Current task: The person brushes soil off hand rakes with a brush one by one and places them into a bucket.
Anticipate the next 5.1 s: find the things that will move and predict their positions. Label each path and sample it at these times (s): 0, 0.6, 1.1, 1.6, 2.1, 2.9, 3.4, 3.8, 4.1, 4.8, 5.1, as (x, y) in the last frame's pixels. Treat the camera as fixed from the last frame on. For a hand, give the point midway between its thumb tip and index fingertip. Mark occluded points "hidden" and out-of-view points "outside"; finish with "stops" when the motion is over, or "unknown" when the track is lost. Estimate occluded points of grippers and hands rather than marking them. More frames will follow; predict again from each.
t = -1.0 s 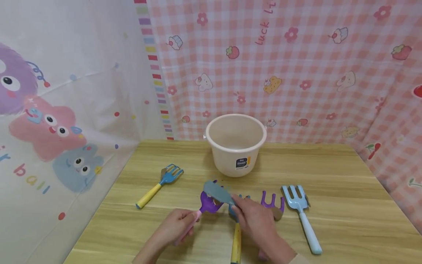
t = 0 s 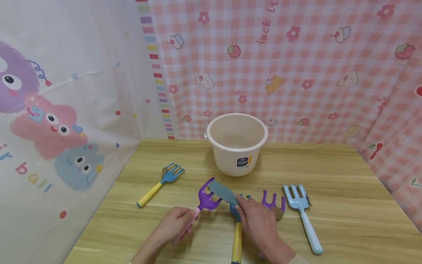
purple hand rake with pink handle: (200, 208) (200, 208) (198, 209) (196, 207) (196, 207) (195, 204) (202, 209) (198, 208) (189, 192) (211, 131) (224, 127)
gray-blue cleaning brush: (233, 199) (232, 201) (233, 197) (233, 201) (229, 200) (237, 199) (225, 202) (242, 192) (239, 204) (243, 206) (251, 198)
left hand: (197, 212) (198, 212) (197, 213) (195, 211) (195, 211) (195, 207) (201, 212) (195, 212) (188, 194) (205, 138) (216, 131)
right hand: (232, 199) (233, 200) (233, 198) (234, 199) (231, 199) (238, 198) (228, 199) (241, 193) (240, 203) (243, 204) (251, 198)

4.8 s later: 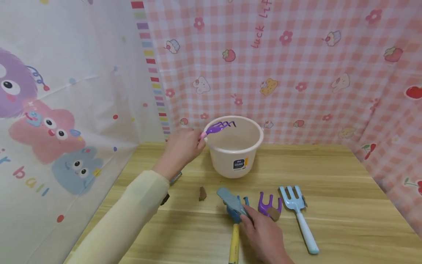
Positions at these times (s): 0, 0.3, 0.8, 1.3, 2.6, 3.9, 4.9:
purple hand rake with pink handle: (207, 133) (220, 129) (232, 139) hidden (214, 141) stops
blue hand rake with yellow handle: (159, 186) (159, 186) (159, 186) (159, 186) (159, 186) (160, 184) (203, 203)
gray-blue cleaning brush: (239, 207) (247, 199) (253, 198) (254, 199) (253, 199) (251, 200) (227, 203)
left hand: (201, 140) (212, 134) (224, 139) (222, 145) (159, 176) (157, 191) (198, 207)
right hand: (240, 205) (247, 199) (253, 198) (253, 199) (252, 198) (252, 201) (229, 203)

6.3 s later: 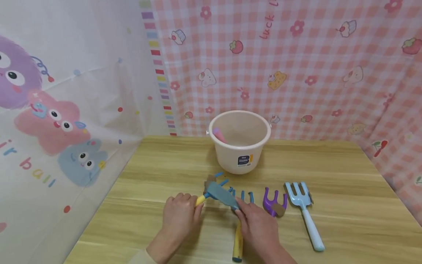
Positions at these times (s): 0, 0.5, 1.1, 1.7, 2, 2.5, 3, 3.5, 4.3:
gray-blue cleaning brush: (232, 202) (228, 200) (233, 201) (241, 198) (226, 201) (234, 198) (225, 202) (235, 199) (232, 201)

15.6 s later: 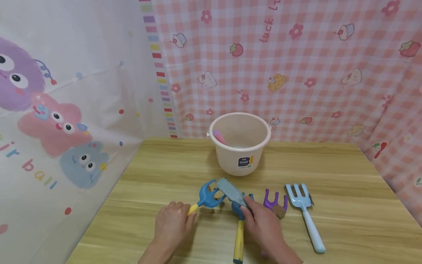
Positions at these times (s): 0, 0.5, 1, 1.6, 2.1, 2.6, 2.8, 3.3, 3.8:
gray-blue cleaning brush: (240, 198) (244, 193) (235, 194) (226, 204) (232, 201) (233, 200) (227, 206) (234, 201) (242, 195)
right hand: (238, 198) (242, 193) (235, 195) (227, 202) (233, 199) (233, 199) (228, 203) (234, 199) (240, 195)

